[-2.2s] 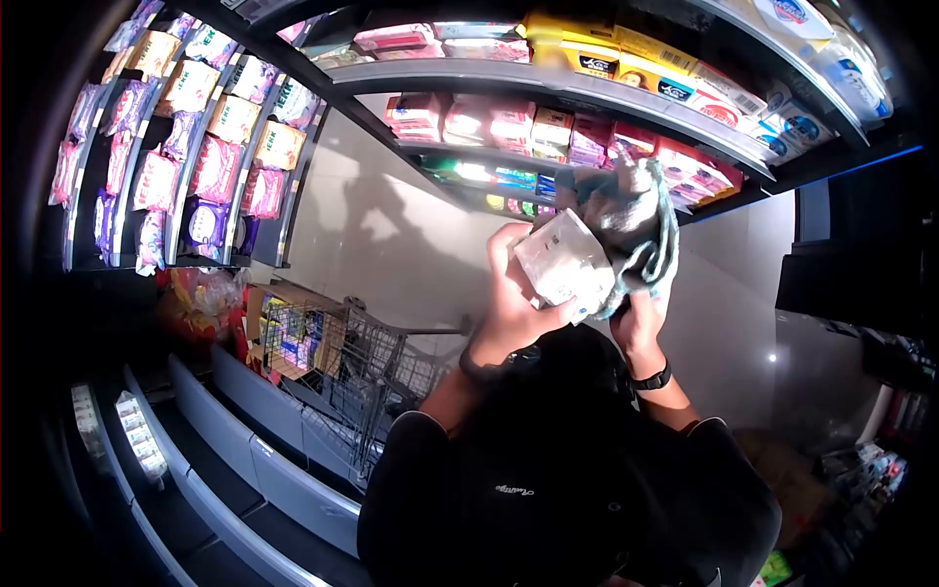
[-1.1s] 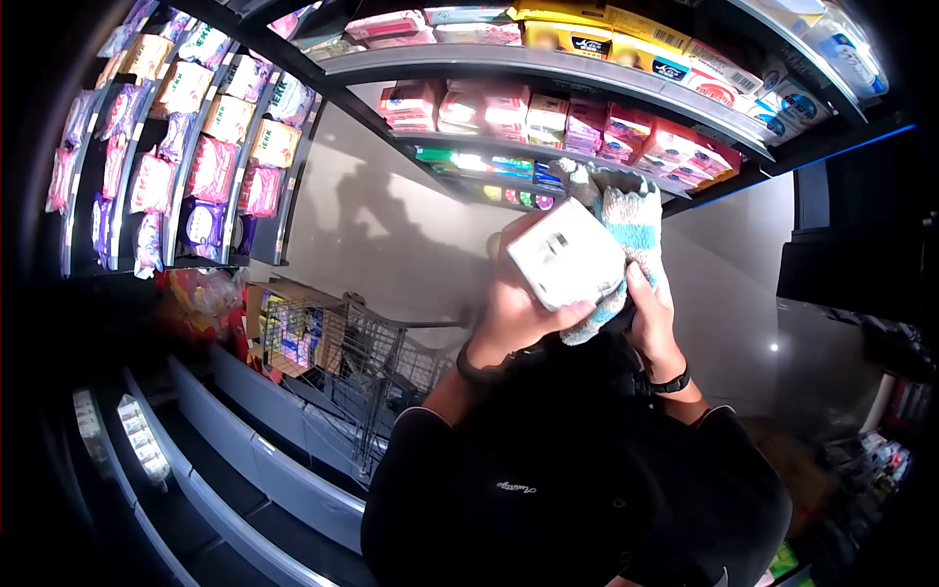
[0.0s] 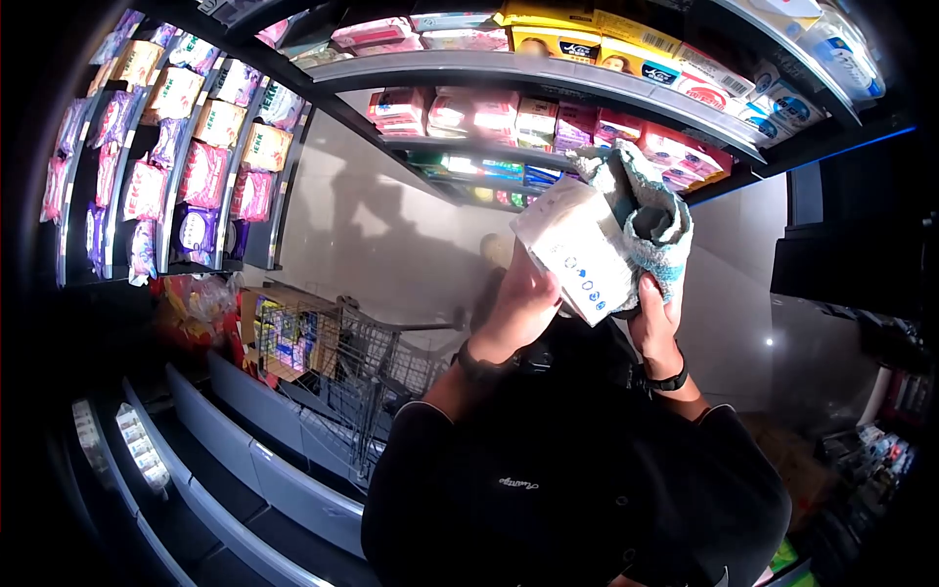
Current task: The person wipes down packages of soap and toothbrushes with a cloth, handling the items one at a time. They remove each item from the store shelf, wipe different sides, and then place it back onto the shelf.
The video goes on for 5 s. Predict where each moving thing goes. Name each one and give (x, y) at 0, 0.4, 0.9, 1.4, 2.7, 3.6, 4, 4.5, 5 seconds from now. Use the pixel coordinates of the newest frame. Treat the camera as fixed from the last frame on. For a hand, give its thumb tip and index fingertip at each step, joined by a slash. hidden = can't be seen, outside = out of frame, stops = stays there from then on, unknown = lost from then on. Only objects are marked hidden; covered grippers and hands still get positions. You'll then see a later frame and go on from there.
teal and white striped cloth: (648, 220) (642, 222) (598, 199) (600, 244) (565, 195) (561, 190) (559, 191) (549, 186) (542, 178)
white wrapped soap pack: (577, 249) (572, 251) (561, 268) (476, 206) (471, 175) hidden hidden hidden hidden
left hand: (557, 278)/(553, 204) (558, 265)/(549, 202) (570, 276)/(564, 211) (476, 207)/(483, 200) (464, 158)/(469, 156) (431, 161)/(437, 164) (424, 162)/(433, 164) (416, 157)/(429, 155) (403, 172)/(420, 176)
right hand: (638, 279)/(645, 236) (630, 286)/(640, 240) (603, 266)/(603, 211) (625, 249)/(620, 223) (587, 195)/(594, 170) (584, 188)/(594, 165) (581, 190)/(590, 166) (573, 183)/(578, 159) (566, 175)/(568, 151)

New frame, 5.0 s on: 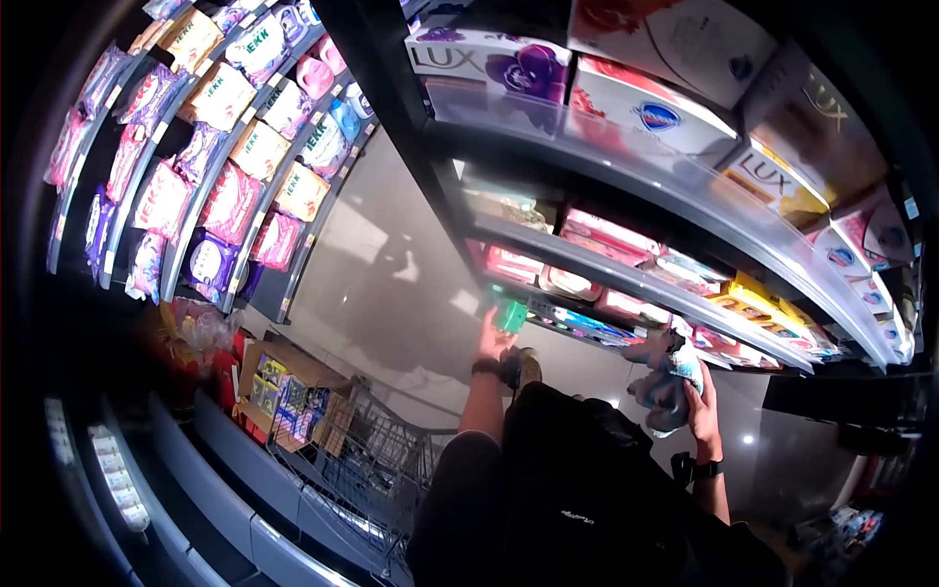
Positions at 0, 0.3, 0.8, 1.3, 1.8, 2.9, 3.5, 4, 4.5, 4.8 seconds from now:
teal and white striped cloth: (665, 379) (679, 385) (645, 405) (693, 436) (728, 427) (699, 428) (699, 399) (672, 407) (692, 405) (700, 408)
green soap pack: (509, 314) (523, 339) (603, 405) (703, 486) (773, 517) (720, 516) (518, 346) (511, 299) (529, 301) (537, 302)
left hand: (493, 305)/(505, 309) (517, 333)/(521, 328) (623, 405)/(628, 380) (650, 439)/(656, 409) (709, 475)/(702, 435) (676, 459)/(670, 412) (520, 320)/(524, 320) (509, 287)/(520, 286) (518, 279)/(526, 279) (525, 277)/(528, 278)
right hand: (687, 383)/(689, 358) (702, 392)/(709, 360) (648, 459)/(630, 442) (710, 458)/(711, 416) (734, 448)/(727, 421) (707, 446)/(709, 419) (725, 403)/(722, 387) (698, 418)/(700, 403) (707, 421)/(709, 404) (710, 427)/(717, 407)

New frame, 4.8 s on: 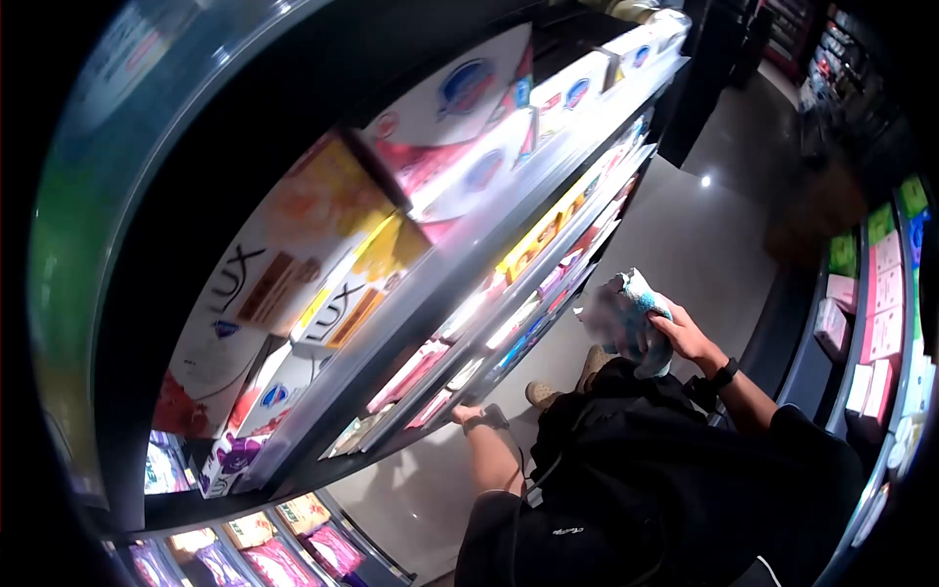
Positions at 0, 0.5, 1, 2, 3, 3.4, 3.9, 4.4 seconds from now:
teal and white striped cloth: (627, 320) (636, 316) (644, 319) (689, 232) (710, 211) (709, 205) (712, 154) (706, 171)
green soap pack: (452, 426) (467, 402) (472, 397) (554, 332) stops
white soap box with blue logo: hidden hidden hidden (585, 167) (568, 189) (584, 176) (667, 238) (656, 222)
left hand: (445, 393)/(449, 388) (446, 399)/(449, 396) (443, 403)/(449, 394) (556, 336)/(555, 334) (624, 150)/(590, 140) (645, 146)/(632, 128) (708, 203)/(695, 182) (697, 199)/(666, 177)
right hand: (652, 317)/(637, 296) (658, 314)/(645, 294) (666, 319)/(654, 302) (709, 227)/(694, 218) (729, 204)/(714, 196) (729, 200)/(714, 190) (729, 195)/(723, 165) (731, 185)/(715, 171)

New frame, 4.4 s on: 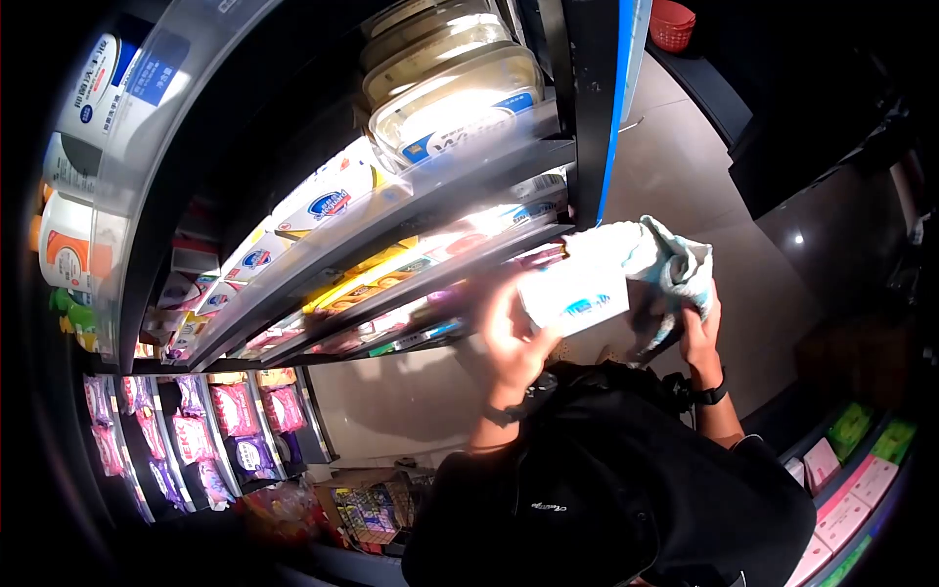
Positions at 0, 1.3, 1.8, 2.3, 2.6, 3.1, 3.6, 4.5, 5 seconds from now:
teal and white striped cloth: (663, 271) (665, 298) (665, 286) (664, 291) (662, 293) (661, 288) (590, 280) (554, 230) (526, 230)
white soap box with blue logo: (574, 293) (502, 225) hidden hidden hidden hidden hidden hidden hidden
blue and white toothbrush pack: hidden hidden hidden (408, 167) (408, 167) (343, 319) (385, 383) (515, 436) (528, 272)
left hand: (559, 318)/(529, 275) (504, 214)/(484, 197) (499, 224)/(479, 211) (416, 330)/(383, 335) (455, 324)/(422, 320) (444, 323)/(391, 352) (484, 372)/(445, 403) (554, 337)/(540, 361) (602, 288)/(562, 294)
right hand: (685, 308)/(677, 277) (681, 319)/(687, 284) (683, 307)/(686, 275) (686, 309)/(682, 283) (688, 300)/(680, 274) (688, 293)/(683, 269) (624, 270)/(607, 250) (550, 204)/(526, 200) (562, 268)/(533, 256)

